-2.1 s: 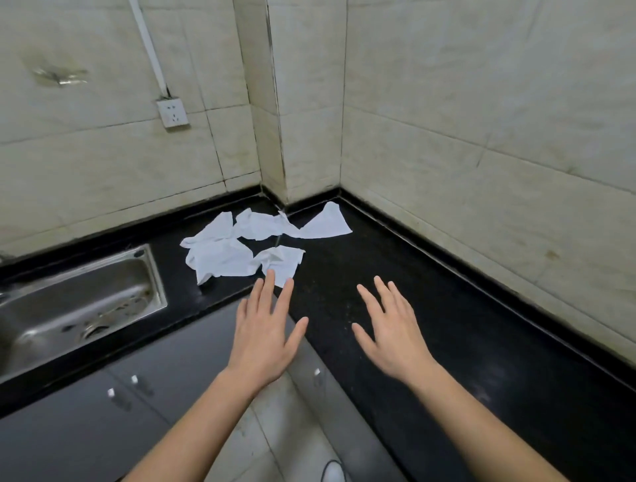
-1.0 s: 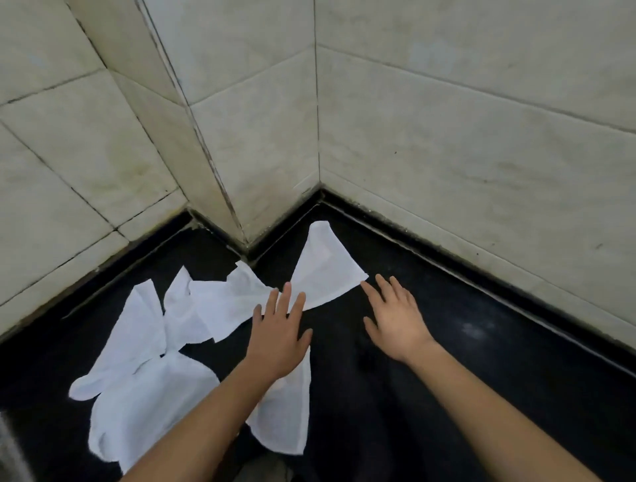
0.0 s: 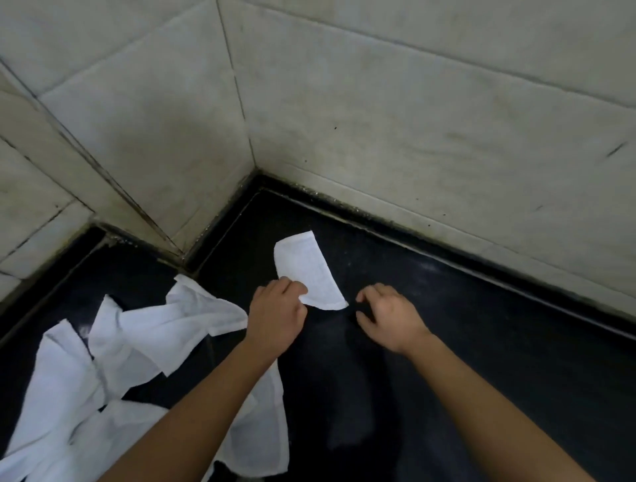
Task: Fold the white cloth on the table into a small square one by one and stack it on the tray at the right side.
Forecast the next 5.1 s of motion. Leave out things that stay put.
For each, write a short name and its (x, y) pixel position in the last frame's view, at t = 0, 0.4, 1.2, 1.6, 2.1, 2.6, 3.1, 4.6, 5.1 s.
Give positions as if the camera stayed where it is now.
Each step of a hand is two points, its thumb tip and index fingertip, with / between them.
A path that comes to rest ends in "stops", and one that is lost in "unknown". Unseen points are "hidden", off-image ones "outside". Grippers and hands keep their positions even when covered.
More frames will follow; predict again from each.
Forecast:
white square cloth: (307, 271) (350, 331) (390, 363) (409, 370) (472, 333) (413, 409) (414, 408) (406, 389) (414, 391)
left hand: (296, 303)/(301, 298) (346, 299)/(357, 286) (425, 339)/(424, 332) (377, 368)/(379, 360) (414, 311)/(424, 307) (358, 466)/(359, 463) (361, 416)/(362, 408) (392, 408)/(380, 364) (412, 411)/(400, 362)
right hand: (357, 314)/(359, 299) (381, 321)/(371, 304) (451, 352)/(446, 353) (499, 385)/(489, 384) (586, 360)/(579, 354) outside (488, 452)/(485, 440) (432, 410)/(448, 373) (462, 404)/(482, 381)

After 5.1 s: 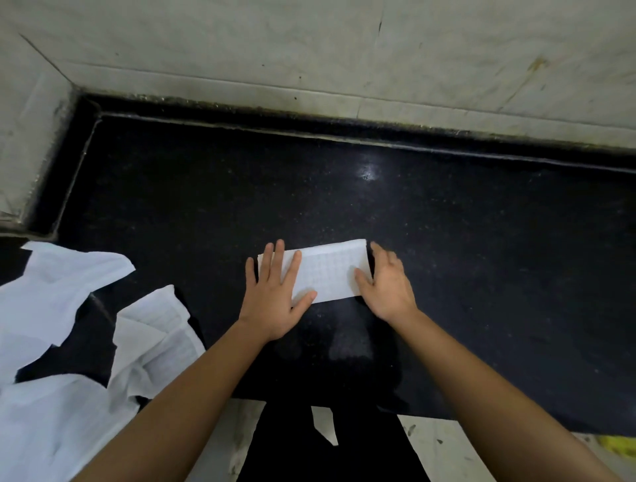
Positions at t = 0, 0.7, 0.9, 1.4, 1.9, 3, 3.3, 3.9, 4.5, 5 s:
white square cloth: (318, 272) (321, 273) (322, 274) (322, 274) (293, 278) (285, 280) (285, 282) (285, 305) (292, 287) (294, 275)
left hand: (312, 289)/(295, 250) (326, 295)/(311, 248) (327, 294)/(311, 247) (327, 295)/(312, 247) (241, 266)/(251, 266) (272, 299)/(267, 257) (274, 302)/(269, 259) (264, 300)/(245, 276) (280, 295)/(282, 273) (278, 266)/(290, 249)
right hand: (356, 267)/(375, 241) (366, 265)/(369, 268) (363, 277)/(374, 276) (364, 271)/(363, 274) (312, 267)/(315, 262) (299, 298)/(304, 251) (298, 302)/(303, 254) (312, 297)/(314, 295) (316, 286)/(325, 285) (321, 294)/(316, 261)

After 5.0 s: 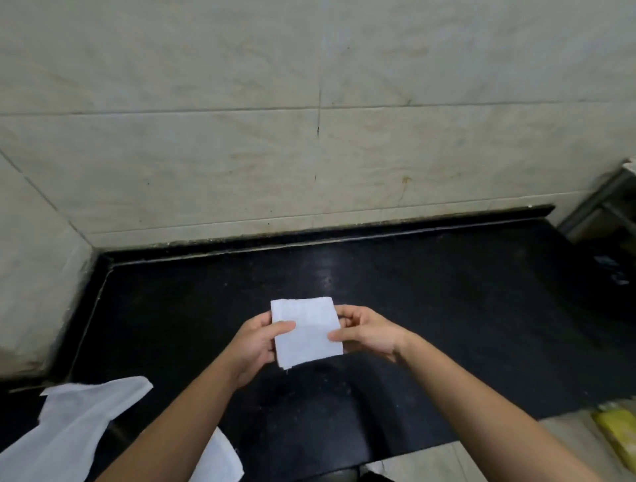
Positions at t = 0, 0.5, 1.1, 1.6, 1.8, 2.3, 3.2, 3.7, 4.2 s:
white square cloth: (306, 331) (430, 369) outside outside outside outside outside outside outside
left hand: (295, 325)/(298, 314) (391, 356)/(397, 323) outside outside outside outside outside outside outside
right hand: (329, 339)/(318, 318) (439, 372)/(427, 337) outside outside outside outside outside outside outside

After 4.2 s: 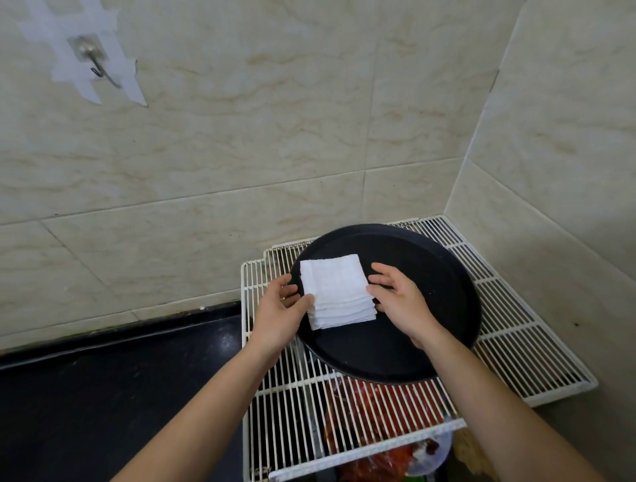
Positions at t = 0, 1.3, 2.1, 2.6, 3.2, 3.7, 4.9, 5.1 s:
white square cloth: (334, 281) (288, 351) hidden hidden hidden hidden hidden hidden
left hand: (311, 294)/(292, 273) outside unknown
right hand: (368, 287)/(373, 262) (32, 470)/(53, 383) unknown

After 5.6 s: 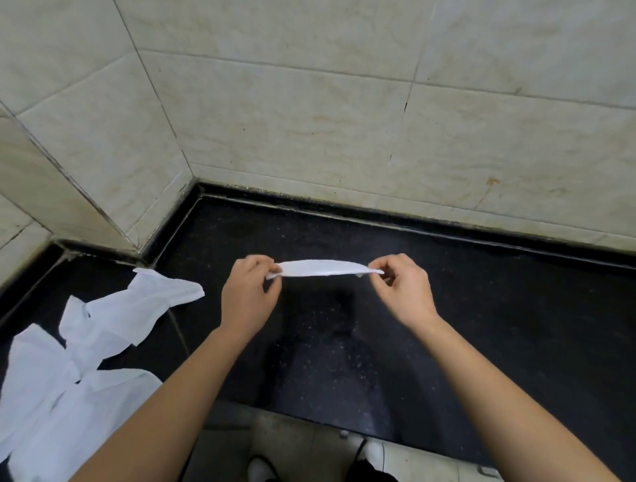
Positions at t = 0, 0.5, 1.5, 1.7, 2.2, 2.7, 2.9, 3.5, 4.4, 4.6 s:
white square cloth: (323, 268) (321, 355) (322, 333) (322, 332) (320, 328) (317, 334) (322, 330) (320, 329) (299, 324) (298, 324)
left hand: (275, 278)/(276, 271) (273, 413)/(275, 418) (278, 311)/(277, 308) (279, 308)/(277, 305) (304, 330)/(301, 305) (309, 338)/(301, 312) (311, 334)/(303, 305) (300, 344)/(294, 317) (255, 341)/(255, 311) (254, 341)/(255, 312)
right hand: (375, 276)/(371, 272) (371, 399)/(366, 396) (361, 306)/(358, 302) (361, 304)/(357, 301) (338, 320)/(340, 296) (327, 335)/(332, 306) (332, 335)/(342, 303) (358, 327)/(360, 333) (283, 323)/(287, 313) (275, 325)/(281, 317)

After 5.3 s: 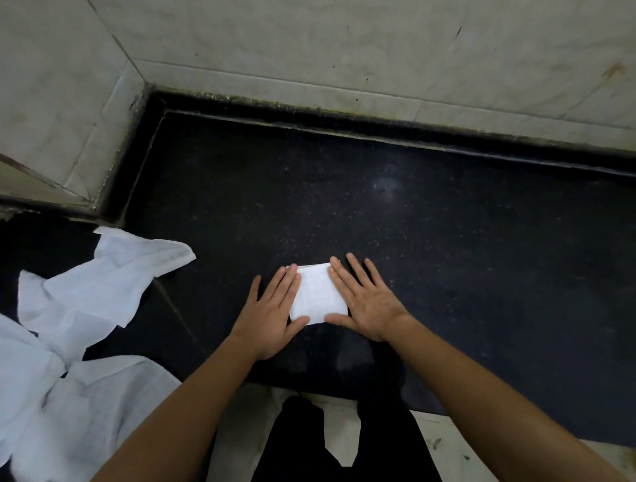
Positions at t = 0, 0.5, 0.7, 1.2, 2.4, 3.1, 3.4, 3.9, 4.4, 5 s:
white square cloth: (317, 293) (317, 295) (317, 298) (311, 321) (386, 327) outside outside outside outside outside
left hand: (306, 313)/(295, 272) (309, 315)/(300, 268) (315, 317)/(290, 270) (300, 312)/(281, 265) (358, 324)/(368, 294) outside outside outside outside outside
right hand: (327, 314)/(334, 266) (326, 320)/(333, 266) (336, 310)/(352, 272) (334, 306)/(336, 304) (414, 352)/(408, 309) outside outside outside outside outside

